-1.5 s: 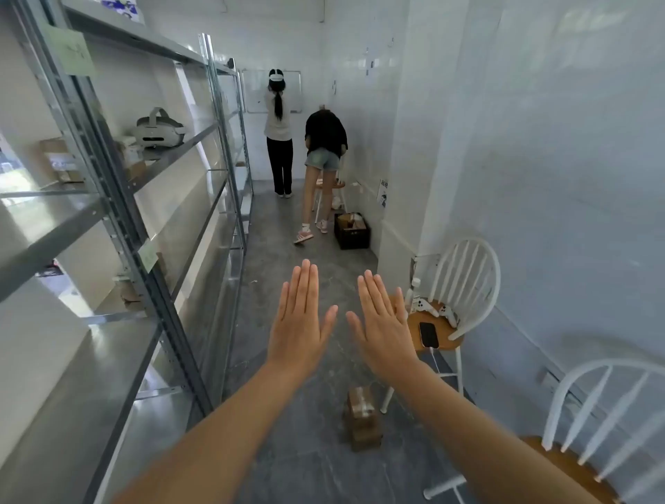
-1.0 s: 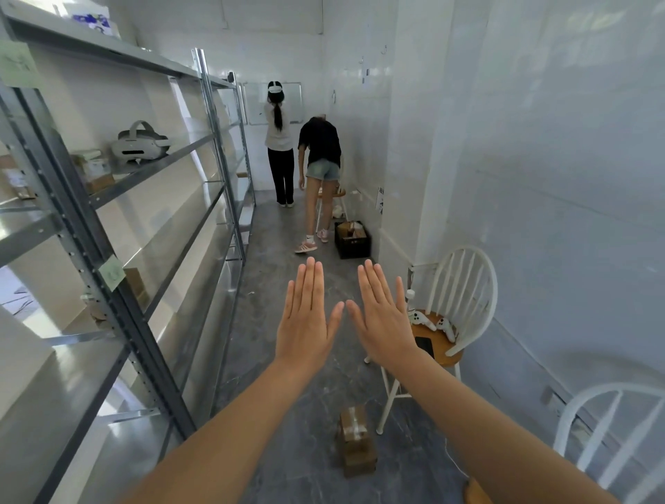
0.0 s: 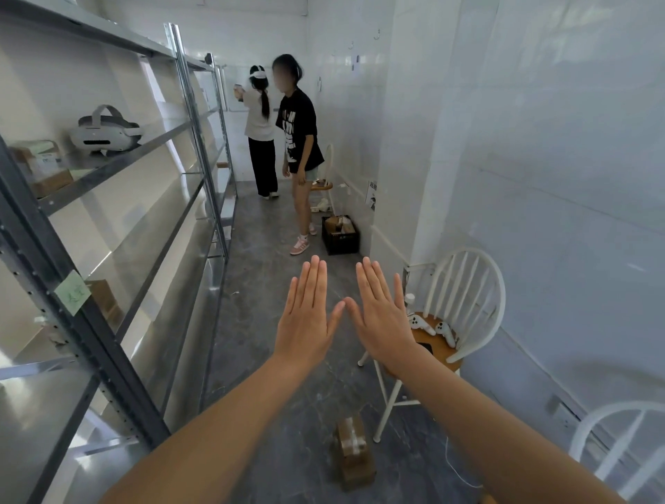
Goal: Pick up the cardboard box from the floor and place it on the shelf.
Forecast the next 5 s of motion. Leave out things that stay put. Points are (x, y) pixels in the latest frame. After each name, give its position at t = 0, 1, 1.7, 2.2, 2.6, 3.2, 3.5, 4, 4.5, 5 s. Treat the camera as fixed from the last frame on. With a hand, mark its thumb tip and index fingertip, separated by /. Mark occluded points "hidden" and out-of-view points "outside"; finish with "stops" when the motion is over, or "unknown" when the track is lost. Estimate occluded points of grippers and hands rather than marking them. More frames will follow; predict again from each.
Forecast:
left hand: (342, 301)/(318, 262) (331, 293)/(313, 266) (369, 284)/(351, 262) (353, 295)/(333, 278) (342, 294)/(325, 280) (351, 330)/(335, 323) (352, 362)/(338, 357) (340, 411)/(330, 408) (336, 434)/(333, 438) (334, 439)/(344, 439)
right hand: (349, 295)/(362, 262) (341, 287)/(351, 263) (372, 277)/(375, 260) (362, 291)/(367, 274) (351, 294)/(357, 281) (362, 324)/(365, 313) (367, 358)/(371, 349) (367, 403)/(372, 397) (365, 426)/(368, 425) (361, 423)/(357, 435)

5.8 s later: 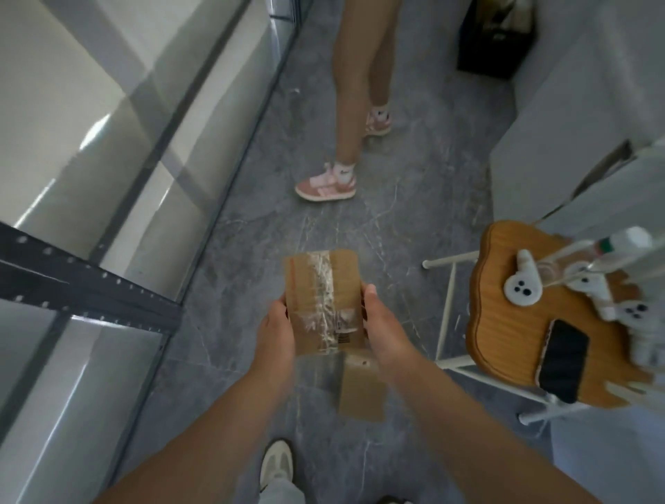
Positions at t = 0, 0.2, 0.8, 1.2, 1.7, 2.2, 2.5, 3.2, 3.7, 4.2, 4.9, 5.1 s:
small taped cardboard box with green note: (325, 301) (307, 265) hidden hidden hidden hidden hidden hidden hidden hidden hidden hidden
left hand: (281, 305)/(310, 306) (245, 265)/(287, 259) unknown
right hand: (370, 284)/(349, 283) (369, 243)/(345, 246) unknown

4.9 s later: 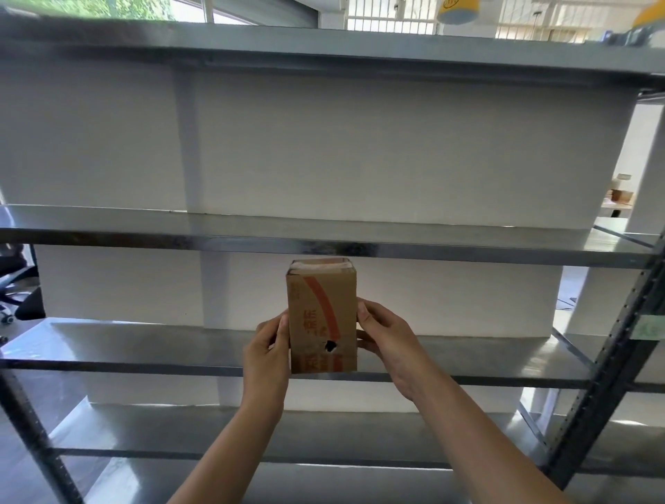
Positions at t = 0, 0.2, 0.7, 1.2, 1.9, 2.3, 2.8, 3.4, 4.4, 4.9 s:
small taped cardboard box with green note: (322, 316) (321, 312) (337, 323) (339, 339) (334, 351) (333, 338) (340, 335) (335, 330) (340, 335) (327, 322)
left hand: (283, 316)/(296, 309) (285, 319)/(293, 306) (294, 335)/(302, 320) (297, 342)/(307, 336) (287, 355)/(302, 345) (290, 343)/(307, 340) (318, 341)/(318, 342) (310, 343)/(316, 336) (323, 395)/(318, 356) (285, 347)/(286, 322)
right hand: (354, 304)/(346, 300) (354, 303)/(347, 294) (374, 311)/(357, 320) (376, 326)/(347, 337) (366, 331)/(354, 322) (367, 335)/(357, 315) (371, 335)/(366, 312) (348, 355)/(355, 320) (341, 350)/(385, 294) (390, 317)/(376, 301)

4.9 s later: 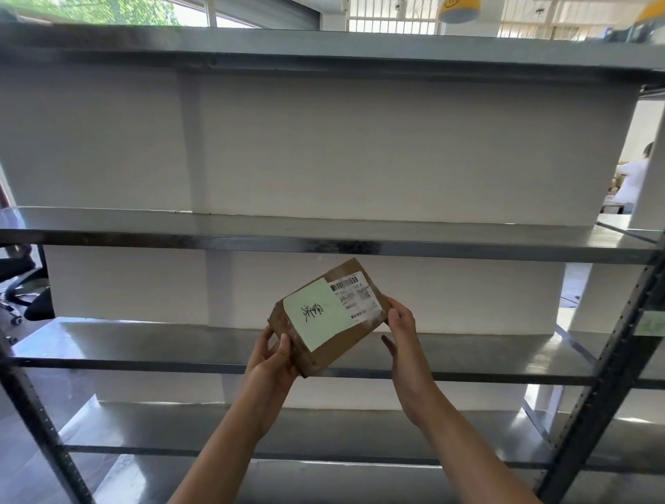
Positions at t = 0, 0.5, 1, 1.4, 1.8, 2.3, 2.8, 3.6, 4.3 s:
small taped cardboard box with green note: (329, 317) (318, 316) (337, 314) (364, 304) (310, 324) (157, 386) outside outside outside
left hand: (289, 342)/(290, 317) (259, 323)/(268, 311) (283, 316)/(296, 315) (307, 311)/(311, 291) (252, 339)/(257, 319) (61, 439)/(74, 401) outside outside outside
right hand: (391, 311)/(378, 296) (373, 321)/(363, 325) (391, 317)/(380, 291) (421, 300)/(401, 280) (367, 311)/(345, 292) (224, 351)/(201, 334) (41, 380)/(13, 366) outside outside

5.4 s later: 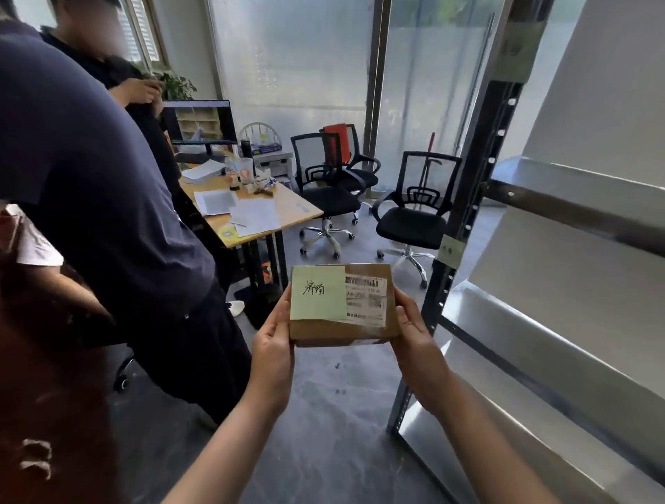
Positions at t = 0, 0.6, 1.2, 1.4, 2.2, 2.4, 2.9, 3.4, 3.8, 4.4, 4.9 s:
small taped cardboard box with green note: (343, 304) (381, 280) (421, 265) (424, 277) (447, 288) (457, 296) (491, 297) (512, 296) (512, 303) (510, 311) (511, 305)
left hand: (289, 301)/(299, 285) (337, 277)/(348, 264) (385, 265)/(396, 257) (390, 276)/(402, 268) (425, 294)/(431, 284) (435, 298)/(442, 289) (462, 292)/(471, 289) (485, 291)/(492, 288) (487, 292)/(492, 291) (487, 295)/(495, 294) (505, 297)/(499, 282)
right hand: (396, 310)/(384, 285) (427, 289)/(416, 270) (460, 280)/(452, 268) (459, 297)/(455, 285) (480, 318)/(483, 307) (489, 326)/(492, 318) (527, 329)/(529, 319) (550, 324)/(550, 312) (552, 326)/(554, 316) (548, 335)/(545, 324) (555, 327)/(565, 326)

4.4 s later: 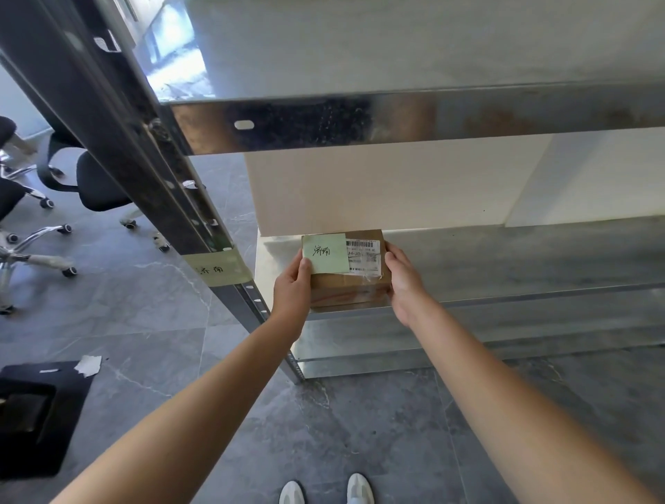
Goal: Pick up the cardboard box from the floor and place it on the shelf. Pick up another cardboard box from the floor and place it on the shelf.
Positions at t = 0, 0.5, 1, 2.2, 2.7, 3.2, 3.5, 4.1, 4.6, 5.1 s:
left hand: (304, 259)/(308, 247) (328, 258)/(304, 235) (484, 292)/(479, 241) outside outside outside outside outside outside outside
right hand: (386, 256)/(373, 242) (397, 254)/(397, 239) (557, 316)/(566, 289) outside outside outside outside outside outside outside

